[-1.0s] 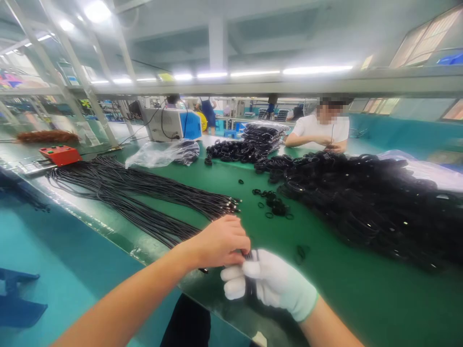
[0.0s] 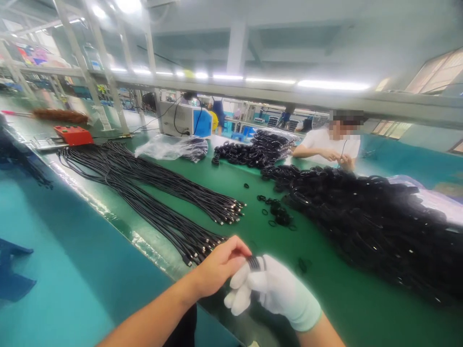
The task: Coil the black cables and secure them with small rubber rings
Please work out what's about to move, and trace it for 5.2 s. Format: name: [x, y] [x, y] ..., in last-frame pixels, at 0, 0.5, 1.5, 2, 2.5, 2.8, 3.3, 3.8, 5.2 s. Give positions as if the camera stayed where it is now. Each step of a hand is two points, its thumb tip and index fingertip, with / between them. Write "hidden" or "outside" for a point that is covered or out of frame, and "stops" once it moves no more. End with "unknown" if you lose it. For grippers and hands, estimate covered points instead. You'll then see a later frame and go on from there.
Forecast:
black cable: [255, 278] [257, 288] [258, 293] [263, 277] [259, 272] [259, 271] [271, 273] [338, 252] [295, 263]
small black rubber ring: [302, 267] [302, 267] [302, 267] [302, 267] [302, 267] [302, 267] [302, 267] [299, 269] [274, 272]
left hand: [244, 262]/[248, 258] [244, 276]/[253, 275] [248, 270]/[265, 273] [250, 258]/[261, 249] [251, 257]/[253, 252] [255, 260]/[252, 262] [264, 256]/[263, 259] [295, 266]/[297, 268] [260, 285]/[262, 285]
right hand: [251, 278]/[236, 287] [256, 303]/[248, 329] [280, 295]/[269, 251] [256, 278]/[241, 269] [250, 270]/[242, 273] [248, 286]/[245, 283] [262, 273]/[255, 273] [338, 237]/[322, 232] [289, 280]/[276, 263]

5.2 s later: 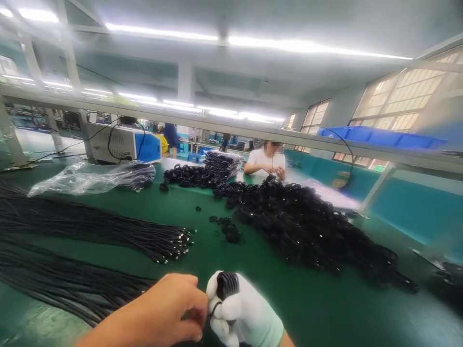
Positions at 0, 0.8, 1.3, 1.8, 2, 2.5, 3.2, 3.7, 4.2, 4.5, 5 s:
black cable: [228, 291] [210, 304] [225, 293] [223, 288] [214, 295] [210, 299] [200, 286] [200, 298] [196, 302] [201, 296] [196, 299]
small black rubber ring: [213, 309] [215, 331] [212, 301] [221, 291] hidden hidden hidden hidden hidden hidden hidden
left hand: [197, 335]/[198, 333] [208, 345]/[209, 300] [202, 303]/[200, 314] [202, 277]/[219, 256] [204, 285]/[225, 274] [201, 281]/[214, 277] [205, 273]/[207, 269] [202, 295]/[197, 302] [186, 289]/[201, 282] [191, 279]/[202, 273] [192, 292]/[201, 275]
right hand: [220, 315]/[212, 298] [198, 328]/[211, 264] [217, 326]/[208, 287] [219, 308]/[205, 278] [208, 319]/[206, 318] [220, 277]/[200, 292] [202, 292]/[195, 279] [195, 309]/[193, 289] [193, 318]/[189, 289] [202, 291]/[193, 283] [201, 289]/[189, 288]

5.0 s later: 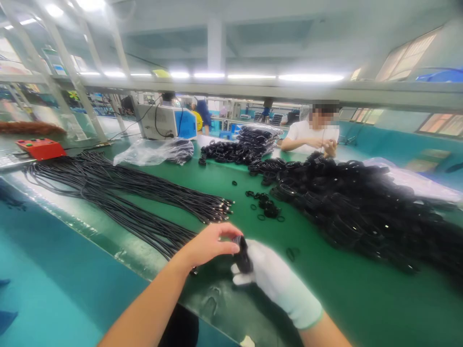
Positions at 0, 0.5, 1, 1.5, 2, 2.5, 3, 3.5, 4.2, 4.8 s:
black cable: [242, 255] [247, 259] [246, 249] [258, 235] [290, 178] hidden hidden hidden hidden hidden
black cable: hidden hidden hidden hidden hidden hidden hidden [161, 208] [250, 229] [256, 285]
left hand: [238, 249]/[245, 238] [224, 223]/[225, 222] [222, 225]/[224, 228] [226, 230]/[229, 230] [225, 231]/[227, 238] [224, 240]/[227, 240] [181, 219]/[183, 216] [214, 223]/[221, 227] [234, 226]/[237, 230] [247, 287]/[242, 291]
right hand: [247, 249]/[234, 246] [257, 254]/[255, 236] [256, 260]/[248, 225] [261, 242]/[266, 214] [290, 181]/[295, 176] [254, 220]/[258, 207] [225, 258]/[228, 242] [237, 254]/[222, 264] [284, 242]/[266, 246] [275, 226]/[261, 223]

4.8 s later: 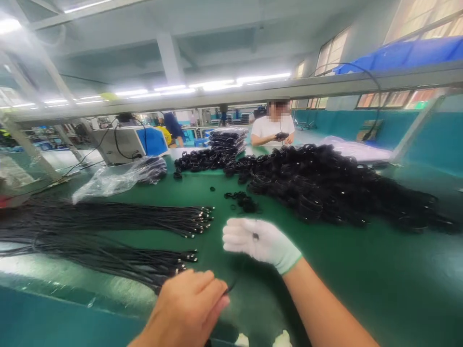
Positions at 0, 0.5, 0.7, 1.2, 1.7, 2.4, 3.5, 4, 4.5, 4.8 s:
black cable: [233, 283] [229, 264] [243, 250] [225, 279] [238, 252] [227, 269] [227, 264] [229, 253] [221, 277] [223, 284]
left hand: [223, 288]/[221, 294] [219, 235]/[219, 241] [212, 246]/[213, 257] [220, 258]/[218, 256] [209, 275]/[213, 280] [210, 249]/[214, 256] [205, 249]/[210, 254] [213, 268]/[216, 274] [218, 261]/[213, 260] [215, 261]/[213, 265]
right hand: [244, 222]/[232, 224] [224, 263]/[201, 269] [240, 227]/[226, 228] [223, 274]/[201, 280] [233, 235]/[219, 231] [224, 257]/[209, 257] [221, 245]/[215, 240] [228, 232]/[220, 225] [211, 274]/[203, 277] [215, 272]/[206, 280]

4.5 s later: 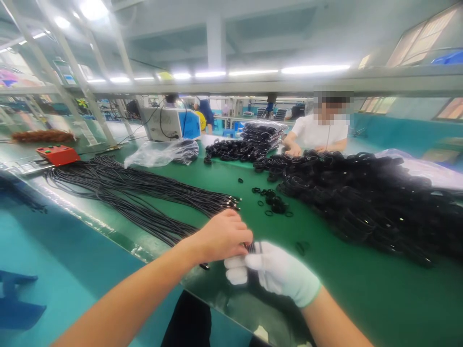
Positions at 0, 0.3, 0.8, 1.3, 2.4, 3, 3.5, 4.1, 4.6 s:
black cable: [252, 265] [255, 273] [251, 267] [252, 272] [254, 297] [254, 273] [257, 265] [255, 266] [256, 260]
left hand: [250, 249]/[244, 247] [247, 249]/[244, 252] [241, 249]/[247, 248] [239, 270]/[244, 263] [246, 281]/[259, 287] [242, 258]/[257, 262] [248, 256]/[253, 242] [246, 255]/[248, 242] [256, 282]/[251, 282]
right hand: [246, 260]/[235, 260] [250, 259]/[238, 264] [248, 262]/[233, 267] [252, 289]/[249, 314] [247, 307]/[233, 333] [240, 296]/[229, 263] [247, 272]/[240, 267] [244, 270]/[237, 267] [251, 254]/[246, 259]

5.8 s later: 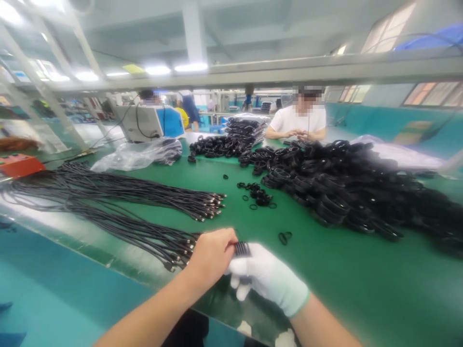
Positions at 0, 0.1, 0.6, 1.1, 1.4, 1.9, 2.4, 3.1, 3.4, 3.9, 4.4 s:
black cable: [242, 260] [246, 259] [261, 256] [255, 238] [255, 249] [253, 247] [237, 254] [247, 258] [248, 250] [239, 240] [233, 250]
small black rubber ring: [283, 239] [283, 239] [282, 239] [236, 238] [234, 246] [222, 273] [236, 272] [236, 272] [239, 247] hidden hidden
left hand: [228, 246]/[237, 250] [229, 244]/[238, 244] [283, 245]/[286, 245] [235, 237]/[231, 245] [227, 242]/[227, 253] [216, 273]/[226, 269] [231, 279]/[243, 240] [226, 267]/[226, 274] [238, 238]/[238, 235] [237, 246]/[234, 242] [224, 242]/[240, 228]
right hand: [228, 267]/[225, 261] [231, 266]/[228, 259] [258, 275]/[235, 254] [237, 242]/[242, 230] [254, 255]/[239, 243] [249, 243]/[240, 240] [229, 278]/[224, 245] [236, 287]/[232, 253] [241, 271]/[233, 241] [236, 243]/[238, 224] [231, 261]/[222, 236]

